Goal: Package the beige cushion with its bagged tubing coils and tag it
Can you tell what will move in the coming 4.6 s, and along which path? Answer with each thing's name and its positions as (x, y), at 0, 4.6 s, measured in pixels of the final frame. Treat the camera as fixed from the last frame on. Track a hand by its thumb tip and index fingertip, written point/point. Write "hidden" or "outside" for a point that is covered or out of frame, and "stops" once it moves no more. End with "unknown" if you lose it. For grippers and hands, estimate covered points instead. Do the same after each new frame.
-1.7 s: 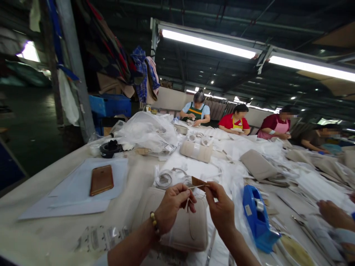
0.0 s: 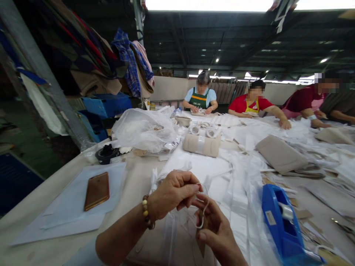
left hand: (202, 185)/(201, 192) (183, 175)/(185, 179)
right hand: (200, 233)/(198, 198) (193, 178)/(189, 177)

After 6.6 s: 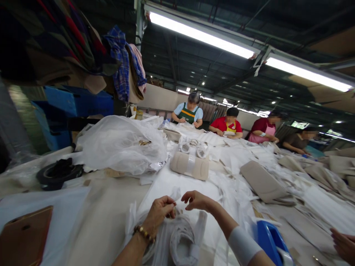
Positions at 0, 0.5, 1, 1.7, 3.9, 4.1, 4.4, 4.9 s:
brown cardboard hang tag with string: (188, 209) (186, 204) (184, 199) hidden (190, 196) (184, 205) stops
right hand: (185, 211)/(180, 203) (178, 214)/(177, 213) (191, 204)/(188, 202) (175, 205)/(173, 205) (196, 203)/(195, 196) (215, 219)/(208, 205) unknown

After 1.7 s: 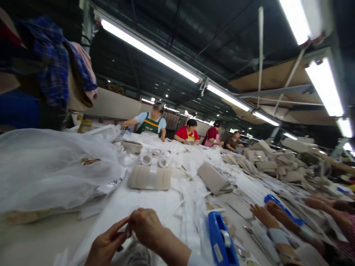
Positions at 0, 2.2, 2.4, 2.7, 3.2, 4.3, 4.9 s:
brown cardboard hang tag with string: hidden (150, 212) (144, 225) stops
beige cushion with bagged tubing coils: (136, 259) (136, 259) (136, 259) (136, 259) (136, 259) outside outside
right hand: (129, 229)/(127, 230) (155, 217)/(153, 210) (164, 227)/(158, 215) unknown

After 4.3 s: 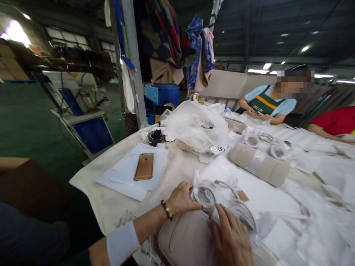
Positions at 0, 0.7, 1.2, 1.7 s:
beige cushion with bagged tubing coils: (201, 233) (211, 236) (212, 246) (214, 252)
left hand: (202, 208)/(194, 191) (198, 206)/(193, 188) (198, 214)/(196, 197) (201, 221)/(198, 200)
right hand: (214, 221)/(216, 206) (248, 241)/(260, 229) (256, 252)/(251, 244) (255, 256)/(240, 245)

